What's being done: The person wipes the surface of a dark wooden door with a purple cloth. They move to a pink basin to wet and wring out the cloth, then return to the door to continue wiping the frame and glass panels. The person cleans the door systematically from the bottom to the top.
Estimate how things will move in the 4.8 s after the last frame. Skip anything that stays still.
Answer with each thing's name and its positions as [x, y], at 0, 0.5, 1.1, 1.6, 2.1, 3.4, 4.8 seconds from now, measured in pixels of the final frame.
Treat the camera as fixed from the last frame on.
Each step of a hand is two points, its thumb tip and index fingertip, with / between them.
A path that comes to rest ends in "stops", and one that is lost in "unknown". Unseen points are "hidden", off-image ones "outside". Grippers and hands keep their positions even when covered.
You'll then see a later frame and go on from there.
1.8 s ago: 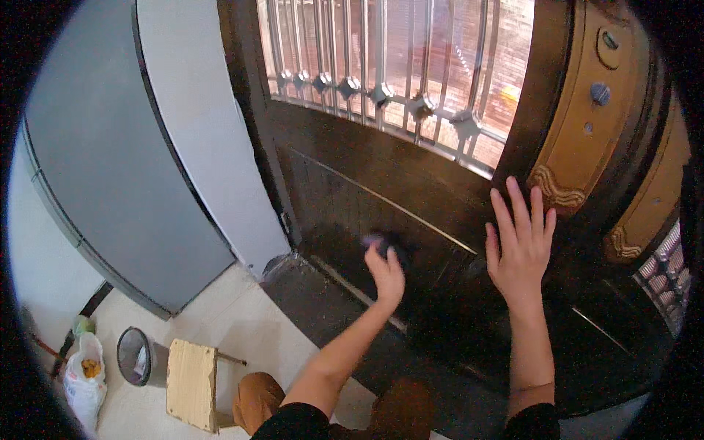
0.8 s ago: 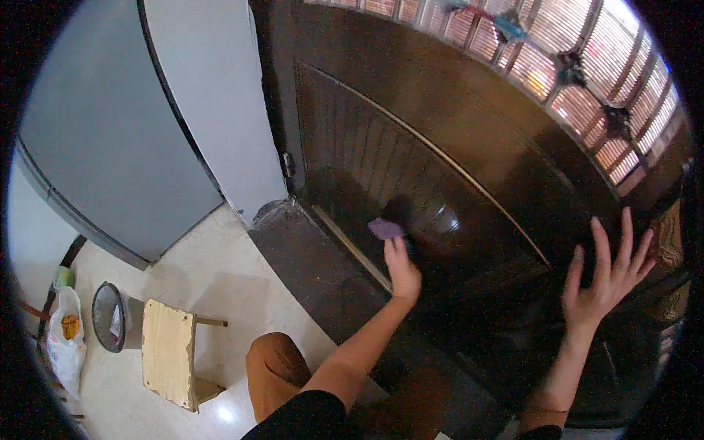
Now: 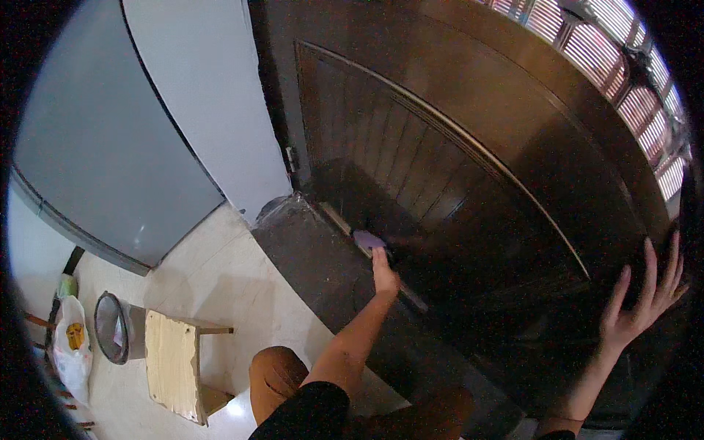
purple and dark gray cloth: [372, 242] [412, 184] [374, 262] [384, 273] [429, 282] [382, 265] [444, 305]
left hand: [394, 265]/[381, 239] [412, 232]/[415, 200] [393, 274]/[384, 257] [409, 287]/[396, 271] [442, 290]/[434, 276] [397, 275]/[387, 264] [451, 311]/[448, 299]
right hand: [639, 263]/[652, 234] [643, 273]/[660, 244] [650, 268]/[666, 241] [622, 222]/[632, 193] [595, 199]/[601, 169] [619, 222]/[630, 197] [588, 227]/[587, 204]

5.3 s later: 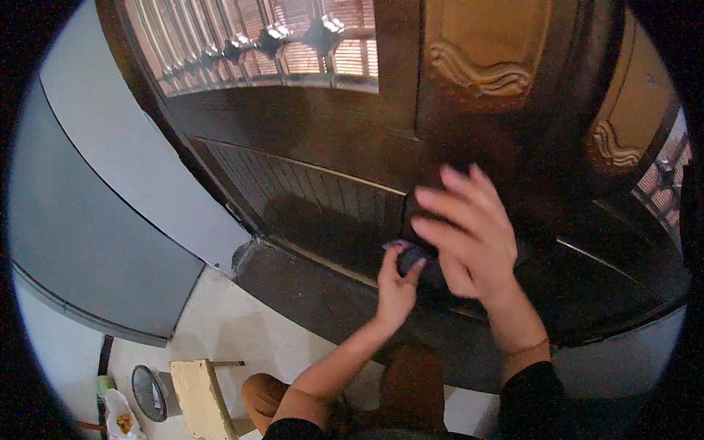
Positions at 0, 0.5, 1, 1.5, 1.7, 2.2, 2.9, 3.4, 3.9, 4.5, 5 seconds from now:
purple and dark gray cloth: [408, 255] [392, 222] [459, 175] [525, 132] [456, 221] [438, 198] [441, 152] [437, 160] [425, 246] [435, 258] [433, 265]
left hand: [421, 260]/[408, 246] [402, 241]/[399, 215] [438, 210]/[476, 191] [503, 189]/[534, 139] [442, 247]/[469, 226] [430, 231]/[446, 199] [447, 185]/[449, 136] [438, 197]/[454, 155] [402, 255]/[423, 255] [421, 275]/[448, 268] [461, 221]/[506, 213]
right hand: [441, 235]/[414, 226] [402, 263]/[417, 240] [474, 296]/[498, 282] [474, 313]/[492, 299] [465, 317]/[483, 303] [454, 307]/[468, 294] [452, 306]/[466, 293] [441, 300]/[454, 287] [453, 302]/[465, 290] [450, 304]/[441, 298] [436, 271]/[435, 267]

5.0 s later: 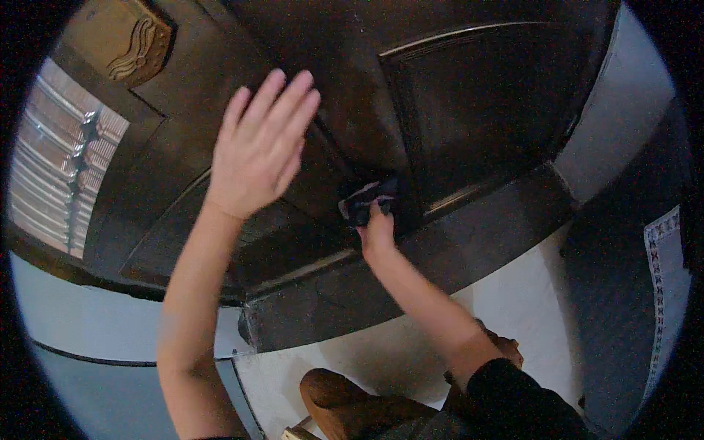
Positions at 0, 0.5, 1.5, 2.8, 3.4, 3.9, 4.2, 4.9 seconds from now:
purple and dark gray cloth: [367, 199] [395, 234] [407, 249] [420, 251] [380, 243] [383, 237] [414, 194] [447, 238]
left hand: [292, 141]/[312, 93] [281, 96]/[282, 44] [300, 111]/[302, 52] [365, 122]/[385, 62] [376, 143]/[407, 95] [266, 220]/[252, 183] [270, 225]/[260, 190] [270, 226]/[253, 191]
right hand: [373, 202]/[373, 200] [399, 221]/[399, 223] [410, 235]/[406, 230] [418, 242]/[416, 237] [378, 241]/[375, 234] [383, 230]/[378, 225] [400, 217]/[405, 195] [446, 240]/[452, 233]

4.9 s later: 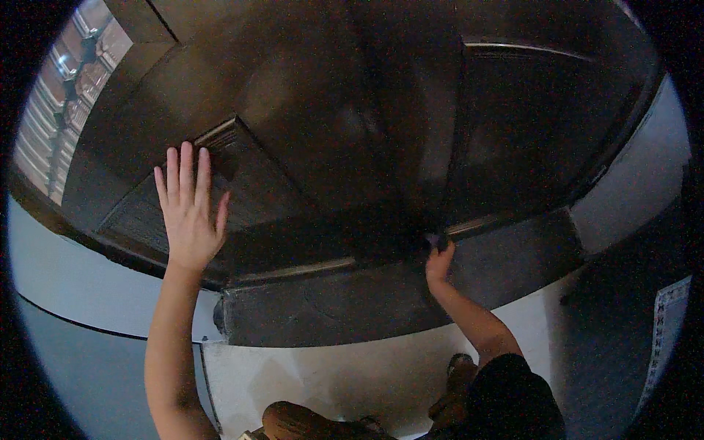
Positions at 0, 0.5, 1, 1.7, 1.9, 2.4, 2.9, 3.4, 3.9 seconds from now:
purple and dark gray cloth: [436, 241] [393, 271] [363, 292] [317, 270] [248, 282] [265, 285] [379, 292] [284, 286] [234, 286]
left hand: [219, 190]/[200, 146] [229, 197]/[195, 149] [198, 313]/[173, 283] [234, 382]/[221, 370] [232, 381]/[219, 370] [241, 387]/[227, 378] [239, 378]/[225, 367] [235, 381]/[222, 372] [239, 384]/[226, 375]
right hand: [434, 242]/[441, 236] [388, 274]/[389, 265] [380, 307]/[367, 302] [331, 276]/[320, 273] [264, 282]/[255, 281] [277, 284]/[269, 283] [383, 292]/[382, 290] [292, 283]/[284, 278] [235, 279]/[224, 276]

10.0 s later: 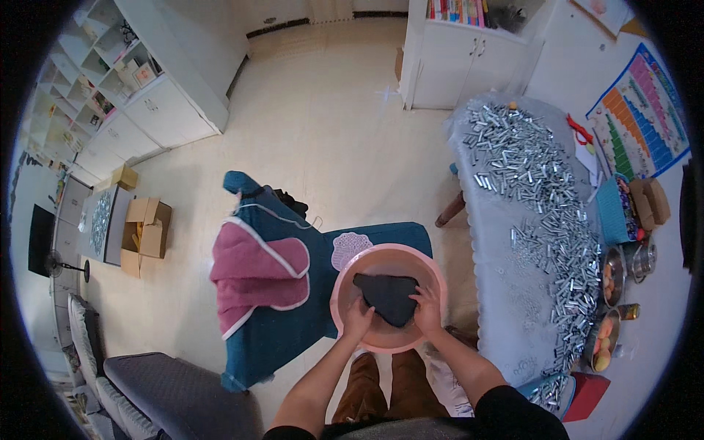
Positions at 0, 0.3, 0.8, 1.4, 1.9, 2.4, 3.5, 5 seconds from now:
left hand: [373, 308]/[362, 295] [382, 306]/[377, 283] [375, 291]/[369, 292] [372, 292]/[381, 294] [374, 289]/[364, 287] [370, 285]/[381, 285] [378, 290]/[369, 286] [369, 284]/[380, 287]
right hand: [420, 304]/[413, 294] [390, 307]/[393, 282] [386, 293]/[391, 282] [375, 286]/[378, 293] [395, 291]/[400, 282] [370, 294]/[373, 297] [396, 289]/[398, 280] [370, 295]/[374, 303]

